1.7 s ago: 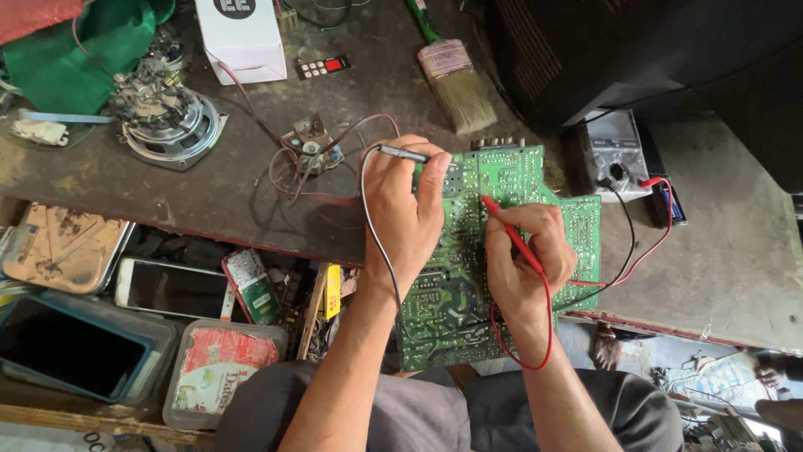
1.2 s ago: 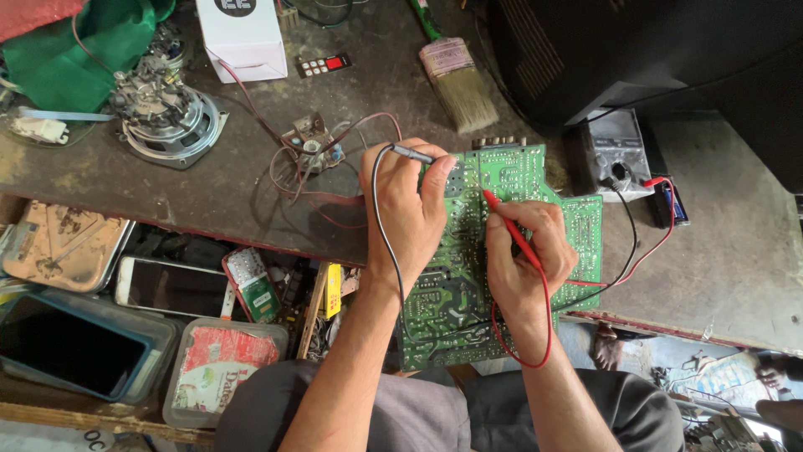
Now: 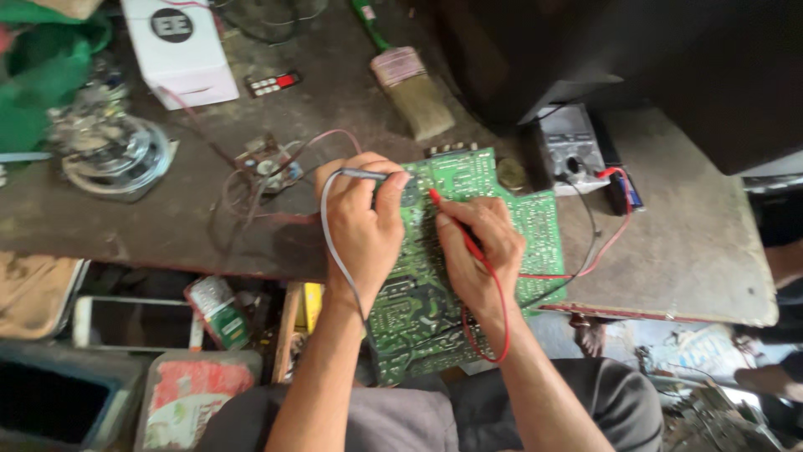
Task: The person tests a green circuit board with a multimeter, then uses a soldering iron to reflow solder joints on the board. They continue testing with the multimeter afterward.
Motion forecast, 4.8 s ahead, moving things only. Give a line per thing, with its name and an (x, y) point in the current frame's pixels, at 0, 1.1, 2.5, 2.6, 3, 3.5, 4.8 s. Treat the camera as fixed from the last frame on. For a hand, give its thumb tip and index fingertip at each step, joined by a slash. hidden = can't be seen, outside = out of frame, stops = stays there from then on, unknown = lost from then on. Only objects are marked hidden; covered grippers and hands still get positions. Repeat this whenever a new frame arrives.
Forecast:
red multimeter probe: (462, 231) (456, 223) (503, 300) (496, 314) (453, 318) (497, 353) (474, 342)
black multimeter probe: (368, 175) (371, 162) (308, 181) (312, 180) (314, 183) (315, 197) (308, 263)
left hand: (400, 172)/(396, 175) (407, 165)/(400, 165) (344, 176)/(346, 182) (347, 179)/(348, 184) (353, 185)/(363, 186) (356, 196)/(364, 202) (345, 247)/(353, 247)
right hand: (444, 216)/(443, 203) (439, 217)/(442, 201) (477, 274)/(488, 274) (473, 286)/(481, 285) (435, 300)/(433, 295) (478, 331)/(480, 322) (455, 330)/(464, 318)

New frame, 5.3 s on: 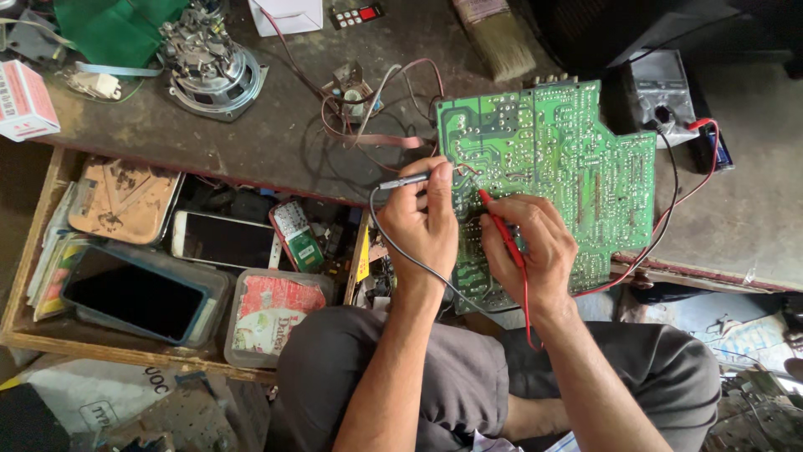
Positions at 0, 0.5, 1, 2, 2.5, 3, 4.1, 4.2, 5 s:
red multimeter probe: (502, 230) (531, 217) (513, 247) (512, 239) (511, 240) (513, 240) (509, 244) stops
black multimeter probe: (406, 181) (415, 181) (401, 198) (409, 194) (405, 198) (406, 196) (417, 189) stops
left hand: (445, 168)/(445, 165) (450, 169)/(450, 167) (438, 182)/(443, 190) (447, 183)/(447, 187) (445, 185)/(443, 186) (446, 184)/(444, 187) stops
right hand: (490, 217)/(496, 203) (510, 201)/(514, 190) (499, 231)/(507, 222) (497, 227)/(505, 215) (498, 226)/(505, 218) (499, 227)/(506, 221) (491, 234)/(499, 222) stops

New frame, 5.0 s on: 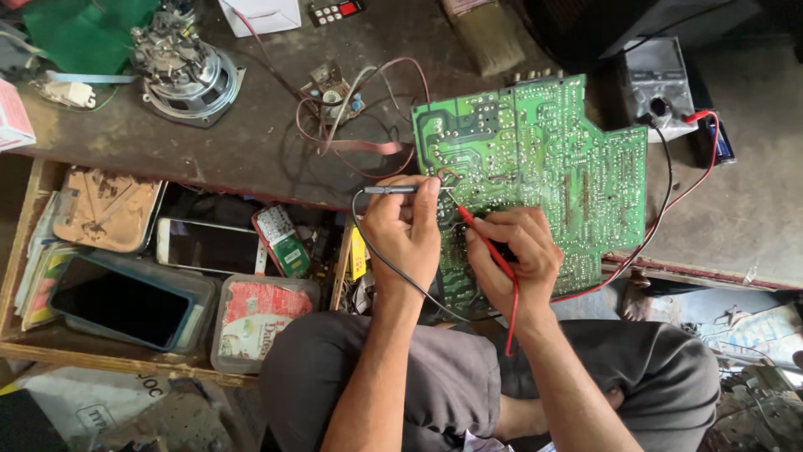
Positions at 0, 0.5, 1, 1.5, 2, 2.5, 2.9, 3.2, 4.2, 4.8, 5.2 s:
red multimeter probe: (488, 245) (507, 245) (500, 241) (495, 246) (495, 245) (493, 233) (499, 226) (505, 224) (535, 211) (518, 227) (518, 228)
black multimeter probe: (393, 190) (387, 191) (393, 193) (388, 196) (393, 188) (397, 163) (397, 157) (398, 155) (398, 151) (390, 180) (394, 179)
left hand: (431, 181)/(429, 182) (424, 179)/(426, 186) (431, 184)/(430, 184) (430, 187)/(428, 186) (431, 181)/(430, 184) (437, 152)/(439, 149) (439, 146)/(439, 147) (438, 146)/(438, 145) (438, 145)/(440, 140) (426, 170)/(426, 169) (432, 170)/(429, 171)
right hand: (473, 232)/(479, 226) (492, 229)/(499, 223) (482, 226)/(487, 218) (477, 231)/(484, 225) (479, 232)/(487, 222) (478, 218)/(484, 211) (485, 210)/(492, 204) (494, 208)/(503, 206) (512, 209)/(504, 200) (502, 208)/(509, 204) (497, 210)/(506, 208)

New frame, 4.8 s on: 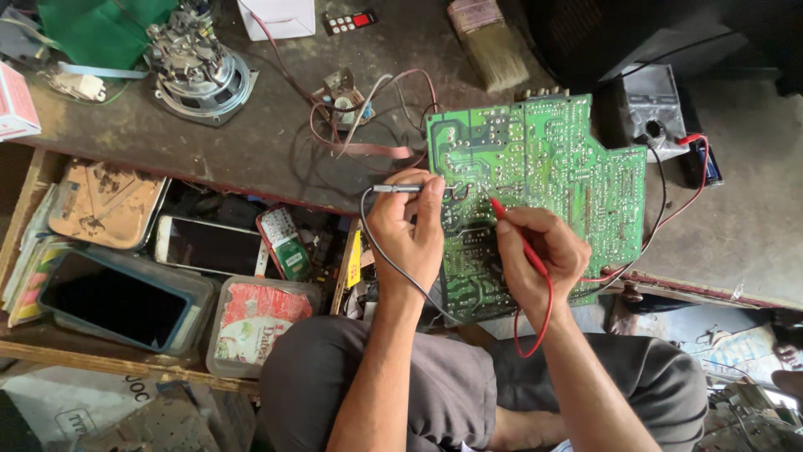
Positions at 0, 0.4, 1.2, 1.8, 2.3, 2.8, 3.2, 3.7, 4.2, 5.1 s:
right hand: (506, 220)/(512, 216) (501, 222)/(509, 220) (491, 222)/(498, 221) (490, 225)/(497, 221) (490, 228)/(496, 225) (497, 236)/(503, 234) (504, 228)/(507, 221) (505, 224)/(508, 217) (496, 211)/(500, 206) (492, 226)/(499, 217)

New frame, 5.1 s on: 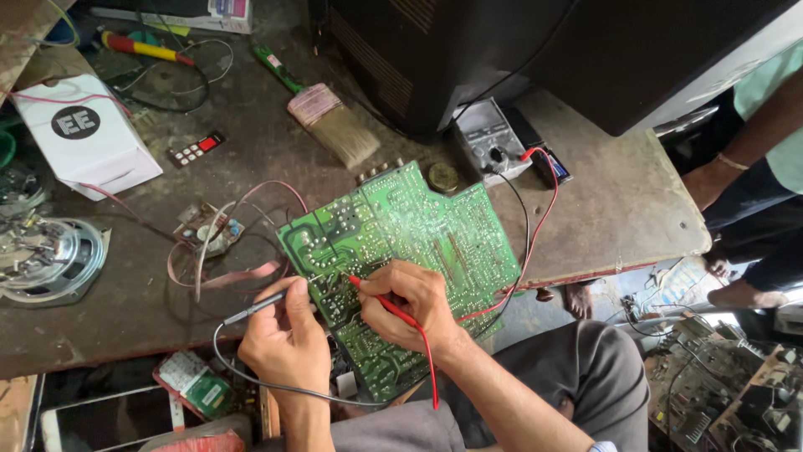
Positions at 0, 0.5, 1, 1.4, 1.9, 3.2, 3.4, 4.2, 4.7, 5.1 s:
red multimeter probe: (385, 303) (401, 301) (388, 302) (383, 306) (375, 305) (398, 315) (477, 353) (424, 430) (444, 418) (460, 408)
black multimeter probe: (256, 308) (268, 290) (267, 282) (263, 283) (264, 282) (256, 284) (227, 320) (272, 278) (273, 256) (298, 244)
left hand: (297, 282)/(294, 281) (302, 273)/(297, 276) (306, 268)/(301, 273) (302, 267)/(299, 271) (304, 268)/(300, 271) (297, 270)/(293, 272) (277, 276)/(273, 265) (319, 254)/(307, 234) (301, 262)/(299, 242) (310, 258)/(303, 247)
right hand: (369, 297)/(368, 289) (377, 295)/(377, 291) (367, 297)/(367, 293) (363, 299)/(363, 293) (353, 302)/(353, 293) (375, 318)/(374, 307) (453, 347)/(457, 338) (439, 437)/(440, 432) outside outside

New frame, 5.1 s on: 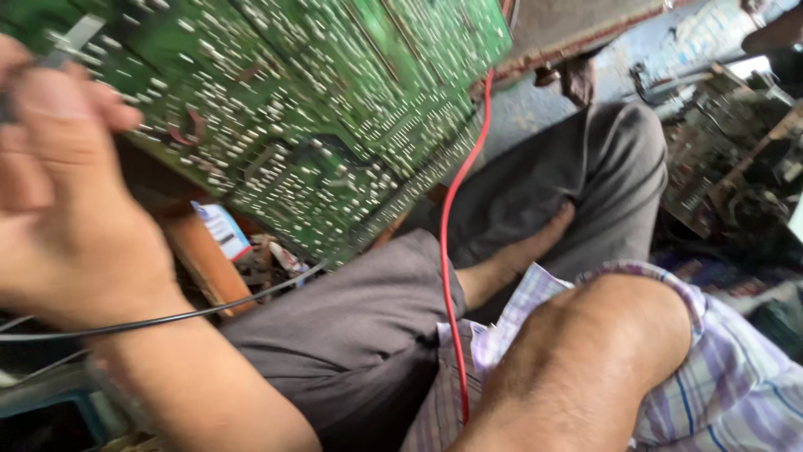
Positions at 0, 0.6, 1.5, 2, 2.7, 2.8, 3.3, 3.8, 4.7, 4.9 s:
red multimeter probe: (425, 306) (457, 281) (419, 177) (418, 172) (415, 181) (418, 158) (482, 151) (439, 85) (549, 118) (561, 111)
black multimeter probe: (35, 73) (64, 135) (70, 82) (74, 79) (74, 77) (68, 76) (60, 79) (54, 83) (67, 84) (61, 83)
left hand: (81, 99)/(66, 79) (156, 76)/(103, 62) (132, 23)/(91, 26) (136, 20)/(95, 23) (135, 19)/(94, 24) (135, 20)/(96, 24) (125, 16)/(86, 17) (122, 19)/(82, 19) (130, 24)/(95, 23) (128, 19)/(94, 17)
right hand: (433, 443)/outside (412, 263)/(409, 249) (389, 146)/(397, 152) (382, 141)/(389, 145) (382, 137)/(388, 141) (390, 130)/(397, 134) (451, 124)/(458, 109) (404, 72)/(398, 49) (521, 104)/(512, 87) (544, 95)/(531, 84)

